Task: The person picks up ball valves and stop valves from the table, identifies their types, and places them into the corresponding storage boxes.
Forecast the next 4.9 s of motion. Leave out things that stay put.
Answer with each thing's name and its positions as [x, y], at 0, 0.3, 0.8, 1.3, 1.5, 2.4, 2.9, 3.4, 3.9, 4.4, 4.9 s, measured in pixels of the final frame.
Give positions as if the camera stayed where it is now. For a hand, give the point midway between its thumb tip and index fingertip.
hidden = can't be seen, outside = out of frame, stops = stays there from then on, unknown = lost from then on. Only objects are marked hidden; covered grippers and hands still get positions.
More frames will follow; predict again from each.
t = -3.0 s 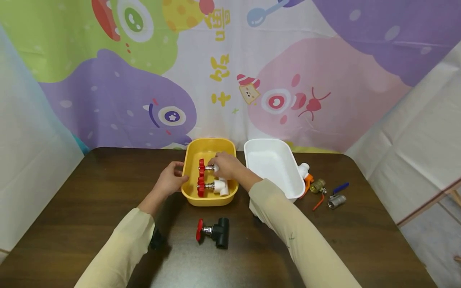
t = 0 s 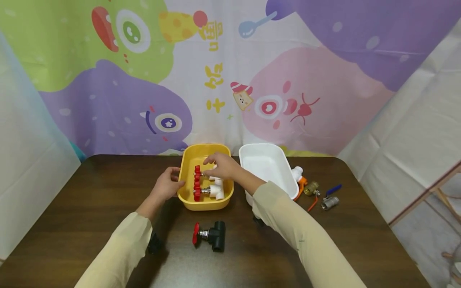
right hand: [203, 167] [204, 167] [205, 168] [207, 174] [207, 176] [211, 185] [213, 195] [214, 205] [211, 219] [206, 227] [205, 235]

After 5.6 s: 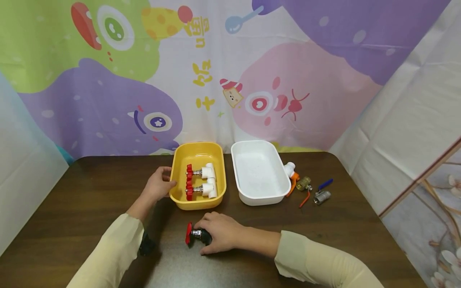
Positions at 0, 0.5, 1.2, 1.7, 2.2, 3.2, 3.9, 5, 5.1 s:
black stop valve with red handwheel: [202, 234] [202, 234] [202, 234] [201, 229] [201, 218] [204, 195] [205, 187] [205, 173] [205, 173]
right hand: [197, 236] [197, 236] [197, 236] [196, 230] [196, 221] [200, 199] [202, 191] [201, 177] [201, 176]

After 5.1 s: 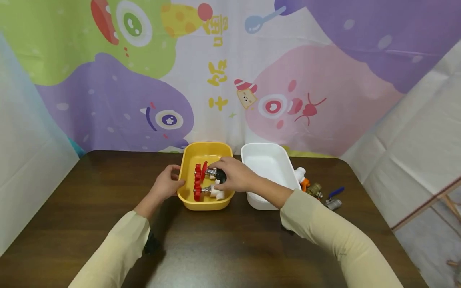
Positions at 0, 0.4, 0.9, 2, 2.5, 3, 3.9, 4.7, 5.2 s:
black stop valve with red handwheel: [215, 174] [217, 169] [217, 164] [217, 161] [216, 158] [216, 157] [213, 155] [210, 156] [209, 156]
right hand: [211, 177] [212, 173] [212, 169] [212, 165] [211, 162] [210, 161] [208, 159] [205, 159] [204, 159]

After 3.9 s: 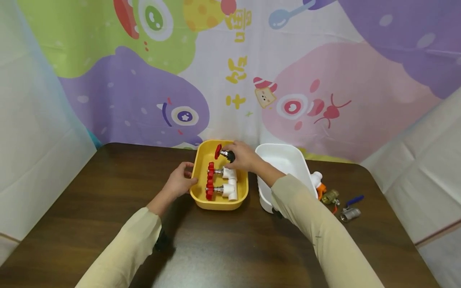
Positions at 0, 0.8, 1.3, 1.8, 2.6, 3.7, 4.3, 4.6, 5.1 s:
right hand: [222, 158] [219, 157] [217, 158] [217, 159] [219, 159] [222, 156] [221, 157] [223, 155] [228, 151]

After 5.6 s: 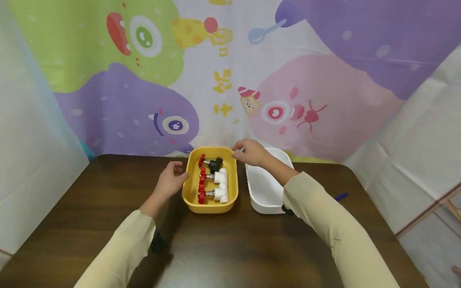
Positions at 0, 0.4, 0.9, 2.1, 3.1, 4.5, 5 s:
left hand: [185, 167] [190, 161] [209, 161] [243, 169] [252, 172] [251, 182] [250, 184]
right hand: [230, 152] [243, 151] [262, 151] [312, 168] [331, 194] [329, 202] [329, 198]

